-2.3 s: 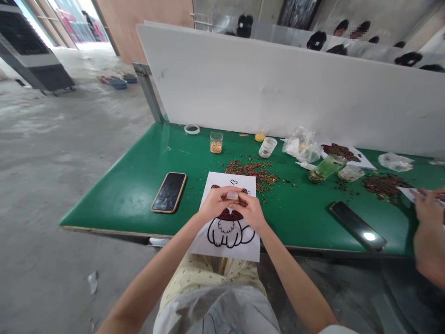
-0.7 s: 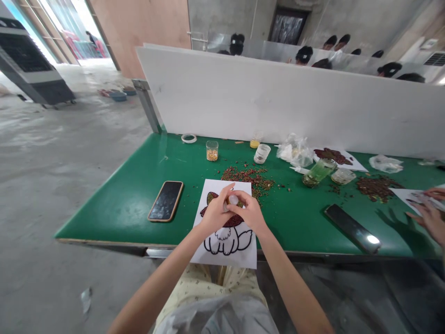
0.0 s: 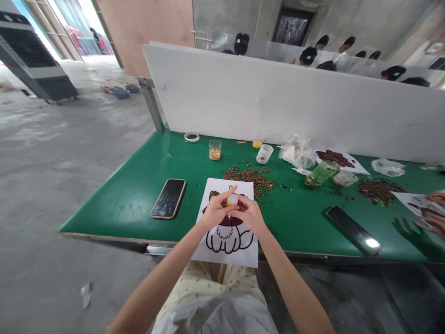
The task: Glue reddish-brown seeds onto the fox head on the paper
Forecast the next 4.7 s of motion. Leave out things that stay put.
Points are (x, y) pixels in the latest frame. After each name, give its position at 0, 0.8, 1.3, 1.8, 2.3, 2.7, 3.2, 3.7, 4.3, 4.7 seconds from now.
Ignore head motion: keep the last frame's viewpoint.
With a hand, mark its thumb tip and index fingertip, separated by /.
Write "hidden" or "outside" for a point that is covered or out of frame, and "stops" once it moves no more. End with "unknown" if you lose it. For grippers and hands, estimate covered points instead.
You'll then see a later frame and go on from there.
small white glue bottle with yellow label: (232, 202) (231, 204) (232, 204) (233, 203) (230, 202) (225, 203) (235, 205) (266, 196) (288, 189) (288, 189)
left hand: (238, 207)/(237, 187) (236, 208)/(237, 192) (237, 208)/(239, 192) (239, 208)/(240, 192) (237, 207)/(238, 190) (232, 207)/(232, 190) (224, 199)/(243, 188) (233, 201)/(254, 194) (199, 174)/(201, 166) (199, 175)/(201, 167)
right hand: (227, 213)/(227, 198) (226, 213)/(226, 200) (227, 213)/(227, 199) (228, 213)/(228, 199) (226, 213)/(225, 199) (220, 213)/(220, 198) (243, 190)/(226, 195) unknown

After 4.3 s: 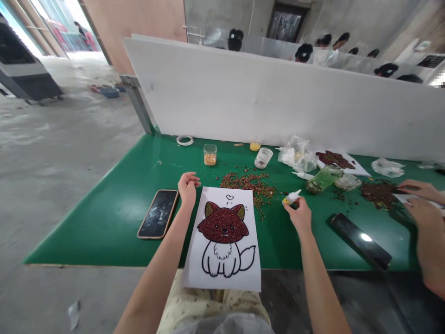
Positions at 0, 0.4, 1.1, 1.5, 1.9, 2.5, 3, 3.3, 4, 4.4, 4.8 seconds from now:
reddish-brown seed: hidden hidden hidden hidden (246, 171) (240, 177) (228, 230) stops
left hand: (194, 183)/(196, 174) (194, 185)/(196, 176) (202, 178)/(201, 182) stops
right hand: (285, 202)/(291, 199) (286, 205)/(300, 197) (255, 177)/(253, 178) (247, 171)/(247, 173) (248, 171)/(247, 173) (243, 180)/(241, 181) (231, 231)/(230, 236) stops

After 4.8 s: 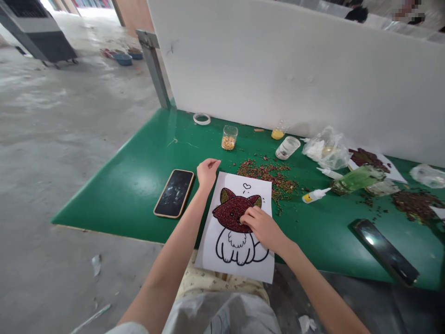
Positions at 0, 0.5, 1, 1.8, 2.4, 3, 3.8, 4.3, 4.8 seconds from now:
right hand: (248, 221)/(242, 226) (248, 220)/(242, 225) (249, 220)/(242, 225) (286, 207)/(284, 210) (254, 219)/(249, 222) (244, 220)/(241, 226) (251, 217)/(246, 222) (254, 215)/(250, 217) (308, 230)/(311, 233)

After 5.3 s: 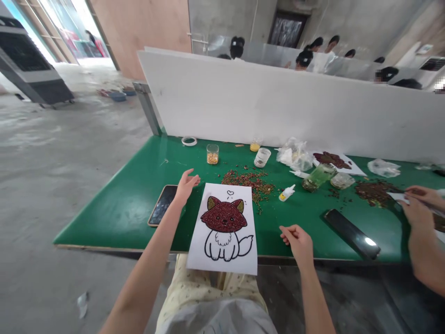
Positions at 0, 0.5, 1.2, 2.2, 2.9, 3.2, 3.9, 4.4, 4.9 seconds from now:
left hand: (199, 176)/(196, 171) (195, 213)/(195, 207) (187, 215)/(189, 212) (196, 222)/(205, 210) (209, 230)/(220, 223) (211, 236)/(223, 225) (213, 238)/(225, 227) (206, 227)/(206, 228) (149, 226)/(148, 229)
right hand: (281, 226)/(284, 232) (262, 215)/(260, 217) (264, 215)/(260, 213) (255, 220)/(250, 216) stops

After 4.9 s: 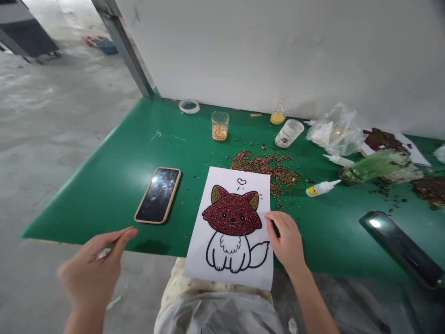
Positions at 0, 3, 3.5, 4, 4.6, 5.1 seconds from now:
left hand: (128, 230)/(128, 231) (295, 268)/(291, 275) (304, 303)/(309, 271) outside (168, 241)/(173, 239) (209, 246)/(206, 247)
right hand: (269, 222)/(264, 217) (310, 274)/(307, 252) (304, 304)/(291, 253) (342, 325)/(310, 266) (305, 247)/(298, 232) (277, 255)/(268, 241)

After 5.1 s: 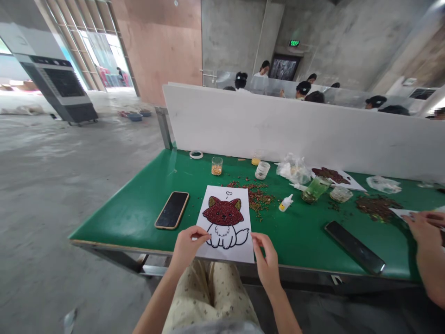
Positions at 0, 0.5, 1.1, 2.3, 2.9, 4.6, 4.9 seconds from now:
left hand: (210, 235)/(208, 239) (214, 238)/(212, 239) (223, 239)/(218, 222) (239, 279)/(246, 237) (238, 278)/(245, 235) (186, 204)/(170, 191) unknown
right hand: (256, 241)/(251, 236) (247, 246)/(241, 241) (241, 251)/(235, 249) (248, 239)/(242, 246) (249, 239)/(244, 243) (274, 236)/(270, 239) (274, 239)/(270, 241)

